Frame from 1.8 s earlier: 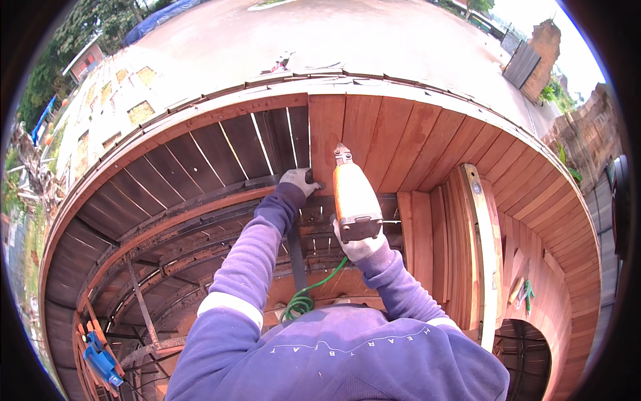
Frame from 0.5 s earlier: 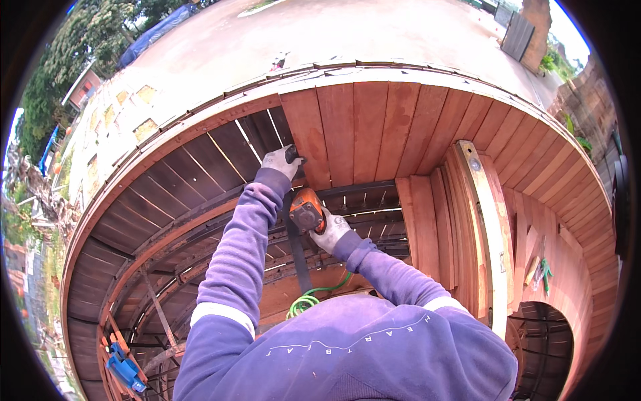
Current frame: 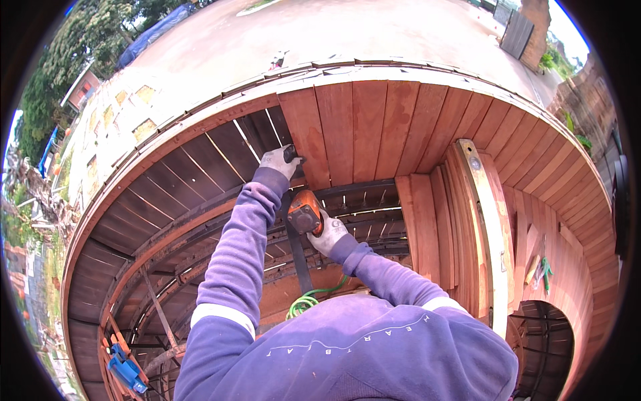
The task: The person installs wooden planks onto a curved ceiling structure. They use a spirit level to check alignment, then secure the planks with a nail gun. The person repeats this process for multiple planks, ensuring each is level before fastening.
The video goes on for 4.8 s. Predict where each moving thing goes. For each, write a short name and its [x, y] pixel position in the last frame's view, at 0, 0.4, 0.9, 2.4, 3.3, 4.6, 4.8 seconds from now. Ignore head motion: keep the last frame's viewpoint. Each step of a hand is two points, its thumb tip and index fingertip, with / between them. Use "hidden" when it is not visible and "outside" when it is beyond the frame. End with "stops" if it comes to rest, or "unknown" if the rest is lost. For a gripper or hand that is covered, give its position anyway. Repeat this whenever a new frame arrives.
orange pneumatic nail gun: [306, 214] [302, 215] [306, 213] hidden [368, 232] [358, 229] [362, 232]
yellow spirit level: [492, 221] [492, 221] [492, 221] [503, 270] [284, 138] [71, 190] [123, 181]
green coiled air hose: [304, 301] [306, 301] [305, 302] hidden [302, 298] [292, 299] [295, 304]
left hand: [300, 159]/[297, 150] [301, 157]/[297, 150] [302, 157]/[298, 149] [485, 258]/[510, 250] [301, 184]/[302, 149] [81, 216]/[72, 208] [108, 183]/[108, 168]
right hand: [311, 232]/[314, 214] [310, 232]/[314, 211] [312, 232]/[317, 213] [339, 245]/[352, 233] [357, 247]/[370, 236] [348, 246]/[362, 234] [350, 249]/[362, 238]

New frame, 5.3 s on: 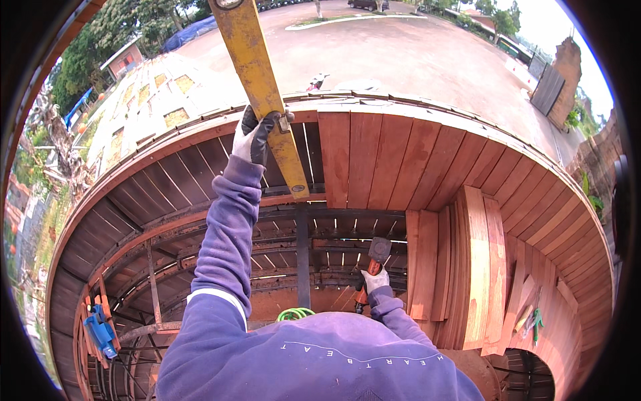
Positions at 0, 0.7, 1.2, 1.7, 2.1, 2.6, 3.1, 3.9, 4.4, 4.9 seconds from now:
orange pneumatic nail gun: [375, 263] [379, 263] [378, 261] [381, 261] [382, 262] [381, 263] [382, 261] [382, 262] [382, 260] [378, 235]
yellow spirit level: [270, 112] [310, 118] [314, 117] [317, 116] [314, 117] [315, 117] [316, 118] [316, 118] [315, 117] [208, 149]
left hand: [273, 114]/[273, 103] [318, 142]/[313, 133] [325, 146]/[321, 135] [329, 149]/[323, 136] [328, 171]/[324, 157] [329, 189]/[326, 177] [330, 190]/[324, 177] [330, 188]/[326, 178] [326, 188]/[323, 176] [249, 228]/[242, 211]
right hand: [361, 271]/[372, 264] [363, 271]/[375, 264] [363, 270]/[372, 266] [367, 271]/[376, 268] [367, 270]/[377, 267] [366, 271]/[375, 267] [366, 270]/[375, 267] [367, 270]/[377, 266] [366, 269]/[377, 265] [363, 246]/[366, 243]

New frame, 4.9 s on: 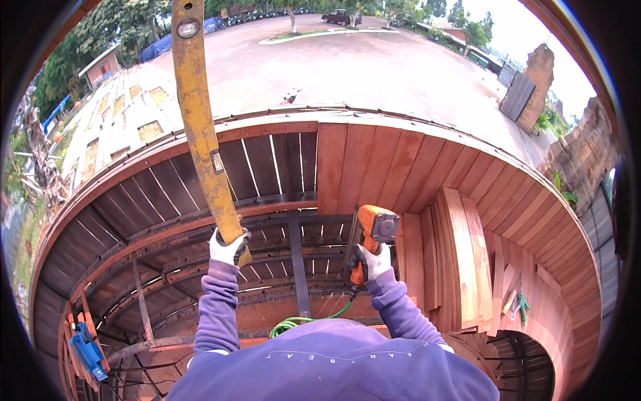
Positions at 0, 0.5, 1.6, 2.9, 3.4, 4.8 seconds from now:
orange pneumatic nail gun: [370, 237] [302, 191] [381, 262] [364, 258] [366, 258] [358, 219]
yellow spirit level: [206, 155] [144, 186] [260, 113] [307, 130] [307, 130] [301, 131]
green coiled air hose: [292, 324] [268, 314] [272, 323] [277, 323] [277, 323] [295, 313]
left hand: [248, 234]/[239, 218] [203, 258]/[193, 243] [289, 173]/[284, 161] [318, 162]/[316, 151] stops
right hand: [356, 247]/[359, 245] [292, 205]/[296, 201] [370, 265]/[375, 260] [354, 265]/[358, 259] [355, 266]/[358, 261] [354, 224]/[353, 223]

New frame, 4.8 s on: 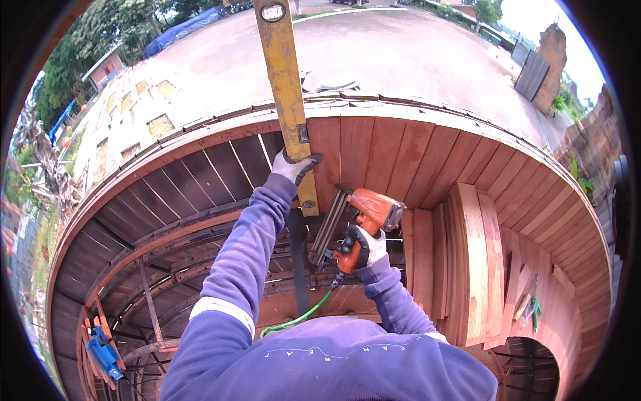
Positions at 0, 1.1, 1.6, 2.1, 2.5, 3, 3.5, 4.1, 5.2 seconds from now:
orange pneumatic nail gun: [359, 223] [358, 212] [359, 226] [369, 240] [357, 238] [362, 239] [360, 237] [361, 246] [359, 232]
green coiled air hose: [290, 323] [283, 320] [285, 319] [288, 318] [287, 323] [286, 327] [314, 314] [270, 330] [312, 314]
right hand: [354, 228]/[354, 227] [342, 222]/[349, 214] [345, 238]/[351, 232] [360, 246]/[361, 245] [358, 238]/[358, 241] [364, 239]/[362, 242] [362, 239]/[362, 244] [362, 249]/[361, 251] [362, 236]/[362, 240]

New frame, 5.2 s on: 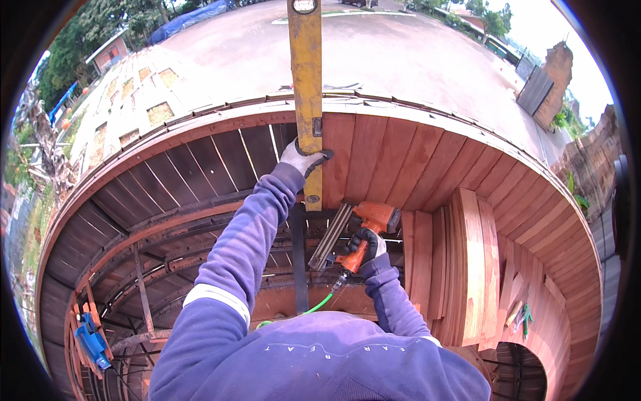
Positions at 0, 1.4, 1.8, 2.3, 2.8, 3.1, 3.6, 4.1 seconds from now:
orange pneumatic nail gun: [361, 230] [361, 236] [366, 246] [367, 266] [365, 239] [343, 232] [339, 236] [334, 235]
green coiled air hose: [311, 310] [309, 313] [267, 325] [274, 321] [283, 320] stops
right hand: [364, 234]/[363, 238] [364, 240]/[364, 244] [369, 250]/[366, 253] [366, 262]/[365, 264] [348, 255]/[354, 248] [330, 248]/[334, 246] [328, 252]/[332, 244] [327, 251]/[333, 235]

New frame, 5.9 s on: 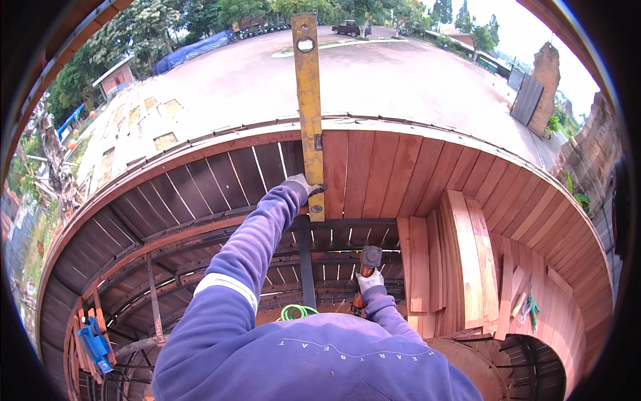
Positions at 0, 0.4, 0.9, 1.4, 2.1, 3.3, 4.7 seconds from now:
orange pneumatic nail gun: [368, 269] [369, 265] [380, 246] [275, 283] [173, 306] [164, 310] [164, 310]
green coiled air hose: hidden hidden [293, 327] [240, 354] [185, 367] outside hidden
left hand: [323, 188]/[313, 182] [300, 237]/[292, 232] [292, 325]/[291, 322] [235, 350]/[237, 356] [184, 357]/[186, 358] [159, 350]/[158, 352] [306, 304]/[299, 304]
right hand: [356, 273]/[367, 268] [357, 271]/[370, 267] [374, 242]/[378, 240] [270, 285]/[271, 281] [173, 307]/[173, 307] [208, 325]/[207, 319] [404, 308]/[421, 297]

